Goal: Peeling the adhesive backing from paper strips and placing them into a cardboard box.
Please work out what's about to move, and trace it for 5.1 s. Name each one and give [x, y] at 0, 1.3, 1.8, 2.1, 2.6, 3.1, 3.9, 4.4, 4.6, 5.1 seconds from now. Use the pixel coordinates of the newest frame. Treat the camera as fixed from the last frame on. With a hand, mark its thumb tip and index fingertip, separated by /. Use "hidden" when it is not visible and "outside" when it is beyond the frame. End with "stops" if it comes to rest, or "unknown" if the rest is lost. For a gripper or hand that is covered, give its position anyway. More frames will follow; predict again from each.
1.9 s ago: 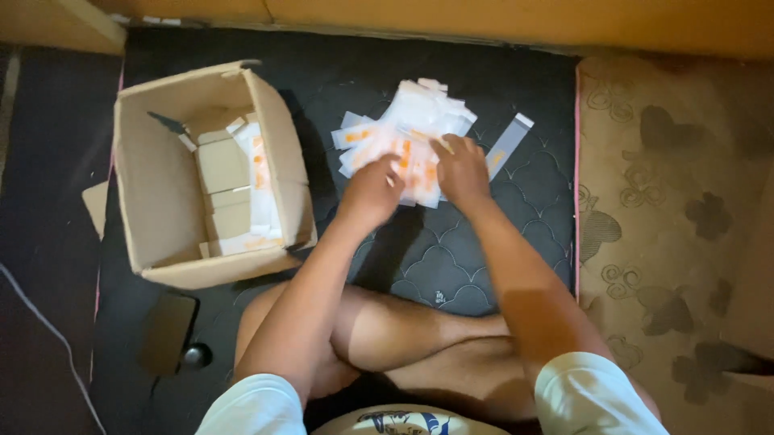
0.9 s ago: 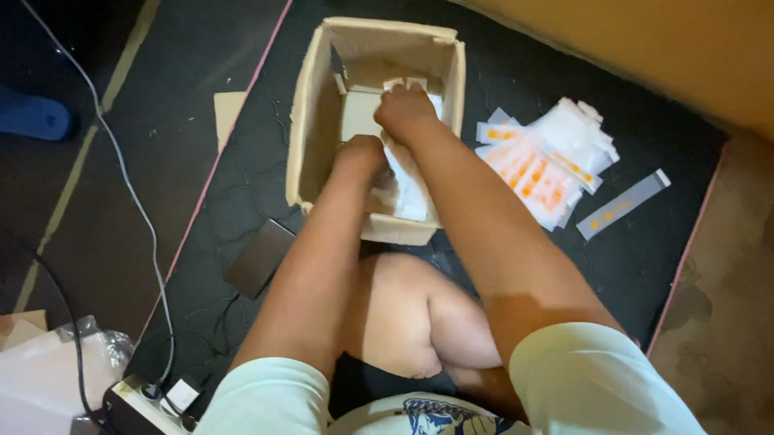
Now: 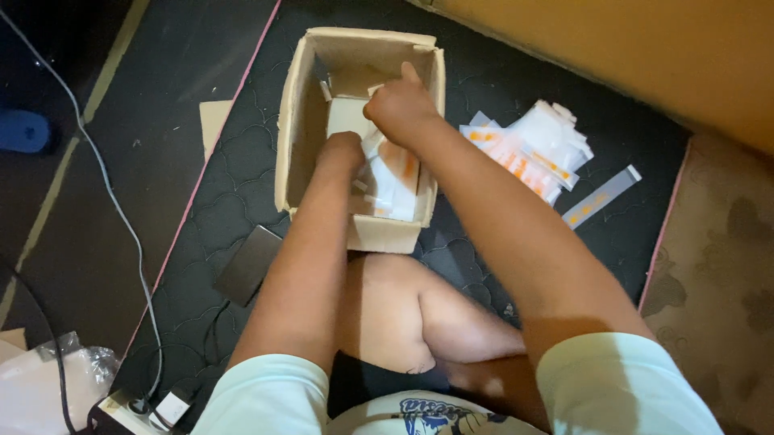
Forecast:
translucent strip with orange print: [385, 147] [592, 170] [588, 166] [584, 166] [576, 214] [578, 199] [575, 190] [642, 206] [646, 209] [633, 196]
left hand: [352, 159]/[355, 154] [552, 144]/[545, 149] [548, 141]/[545, 144] [548, 139]/[544, 140] [583, 169]/[582, 152] [600, 173]/[596, 175] [589, 161]/[587, 159] [616, 196]/[614, 185] [605, 196]/[604, 186] [581, 175]/[580, 169]
right hand: [404, 118]/[388, 127] [648, 191]/[648, 187] [647, 188]/[646, 183] [645, 190]/[642, 186] [575, 205]/[577, 194] [569, 214]/[572, 207] [524, 254]/[519, 243] [605, 190]/[605, 193] [606, 191]/[607, 194] [660, 195]/[627, 186]

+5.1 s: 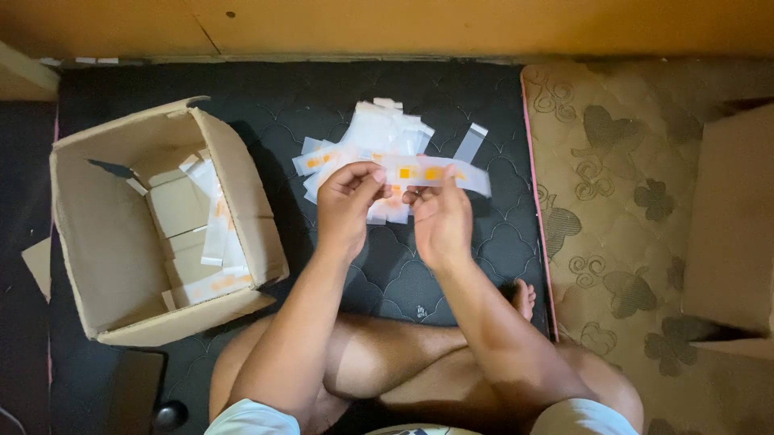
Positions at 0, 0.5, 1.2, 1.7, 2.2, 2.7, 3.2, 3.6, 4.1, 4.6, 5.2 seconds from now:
translucent strip with orange print: [435, 173] [424, 164] [416, 158] [408, 155] [398, 151] [405, 153] [405, 153] [402, 159] [427, 187] [408, 172] [405, 173]
left hand: [382, 173]/[379, 167] [346, 161]/[343, 158] [336, 158]/[335, 153] [329, 156]/[331, 146] [321, 151]/[327, 147] [329, 154]/[324, 140] [327, 153]/[326, 146] [352, 163]/[354, 159] [389, 179]/[393, 176] [338, 157]/[342, 154] [340, 159]/[345, 157]
right hand: [452, 164]/[427, 166] [491, 163]/[458, 140] [488, 158]/[476, 138] [472, 152]/[478, 147] [474, 155]/[478, 147] [470, 156]/[488, 127] [470, 152]/[485, 133] [462, 152]/[480, 126] [404, 183]/[402, 181] [455, 165]/[454, 168] [453, 165]/[449, 168]

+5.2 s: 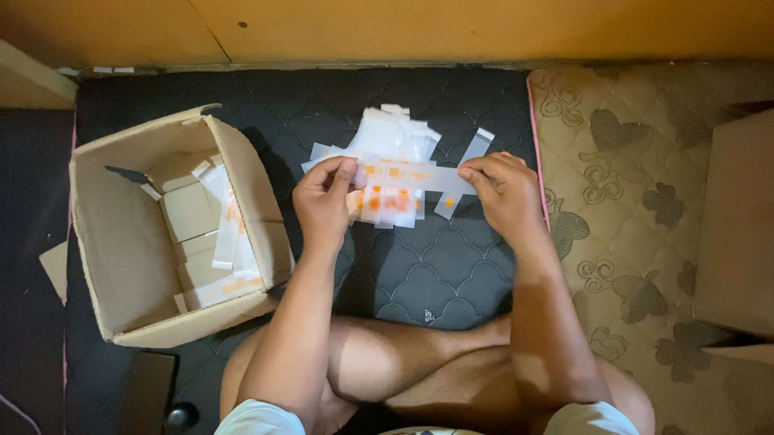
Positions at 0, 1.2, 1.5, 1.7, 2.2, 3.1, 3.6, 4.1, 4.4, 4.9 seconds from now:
translucent strip with orange print: [414, 176] [376, 245] [399, 231] [409, 216] [406, 185] [411, 185] [445, 192] [424, 183] [425, 187] [420, 189]
left hand: [349, 162]/[354, 160] [379, 231]/[383, 219] [388, 229]/[394, 223] [403, 203]/[413, 204] [394, 171]/[399, 163] [397, 148]/[408, 153] [397, 228]/[396, 210] [356, 178]/[352, 172] [356, 184]/[352, 178] [350, 188]/[349, 184]
right hand: [461, 168]/[457, 171] [401, 253]/[397, 237] [415, 235]/[408, 223] [432, 210]/[423, 188] [416, 209]/[416, 192] [400, 254]/[397, 240] [479, 177]/[480, 179] [485, 186]/[488, 189] [488, 185]/[493, 191] [484, 186]/[486, 194]

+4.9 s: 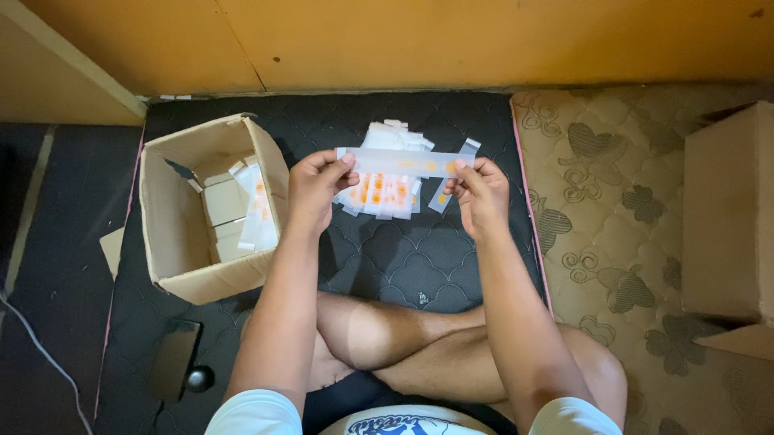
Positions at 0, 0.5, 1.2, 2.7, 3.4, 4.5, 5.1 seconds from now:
translucent strip with orange print: [405, 163] [400, 166] [382, 169] [401, 155] [385, 173] [398, 189] [393, 174]
left hand: [349, 158]/[349, 158] [343, 162]/[343, 160] [339, 167]/[323, 146] [348, 155]/[348, 155] [350, 145]/[352, 141] [388, 169]/[390, 173] [381, 161]/[382, 159]
right hand: [457, 163]/[460, 169] [461, 163]/[460, 163] [459, 170]/[474, 144] [462, 155]/[464, 157] [430, 211]/[421, 181] [406, 198]/[407, 197] [390, 241]/[387, 236]

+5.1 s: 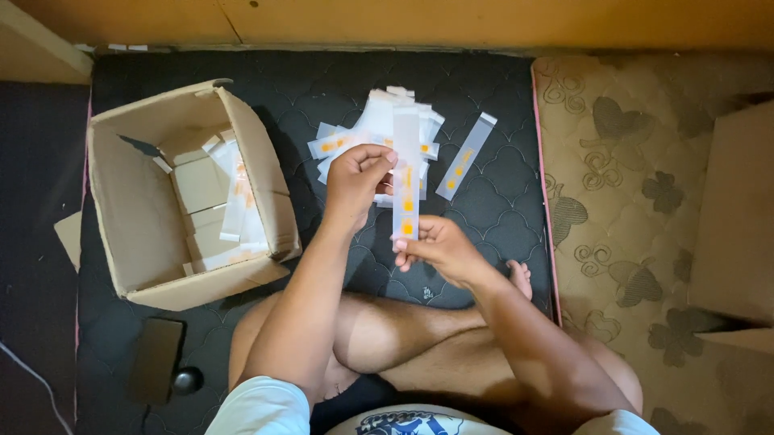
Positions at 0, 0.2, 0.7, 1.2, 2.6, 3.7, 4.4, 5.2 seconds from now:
translucent strip with orange print: [406, 175] [407, 179] [388, 170] [368, 159] [398, 138] stops
translucent strip with orange print: hidden hidden hidden hidden hidden [172, 163] [416, 164] [404, 148]
left hand: [391, 156]/[391, 152] [393, 157]/[393, 154] [373, 148]/[373, 145] [351, 146]/[353, 142] [195, 197]/[200, 205] [149, 189]/[139, 197] [361, 156]/[355, 146] [348, 142]/[348, 138]
right hand: [398, 246]/[394, 239] [393, 247]/[391, 242] [391, 263]/[389, 253] [407, 161]/[399, 140] [225, 154]/[229, 147] [189, 150]/[205, 135] [476, 160]/[480, 150] [464, 147]/[462, 141]

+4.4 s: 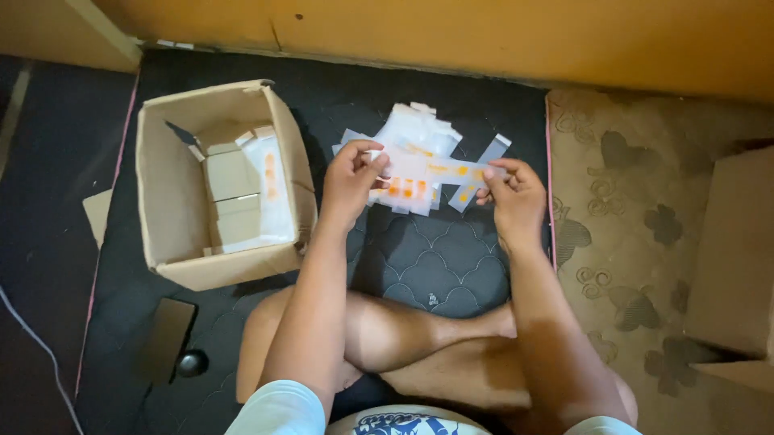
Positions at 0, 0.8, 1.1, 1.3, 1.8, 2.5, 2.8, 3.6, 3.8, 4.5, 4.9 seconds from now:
translucent strip with orange print: [433, 169] [422, 155] [422, 154] [423, 154] [415, 160] [447, 171] [448, 169] [468, 159] [465, 154] [449, 161] [447, 162]
left hand: [384, 155]/[379, 147] [371, 144]/[371, 141] [371, 144]/[372, 141] [371, 143]/[371, 142] [368, 140]/[366, 140] [432, 213]/[431, 203] [433, 239]/[435, 226] [420, 217]/[424, 200] [405, 169]/[406, 159] [388, 151]/[386, 145] [386, 148]/[384, 145]
right hand: [488, 170]/[493, 161] [477, 159]/[476, 153] [479, 159]/[478, 153] [478, 158]/[478, 153] [471, 177]/[465, 171] [450, 169]/[447, 166] [462, 158]/[452, 160] [481, 156]/[472, 153] [482, 161]/[475, 158] [467, 175]/[466, 179] [465, 174]/[464, 179]

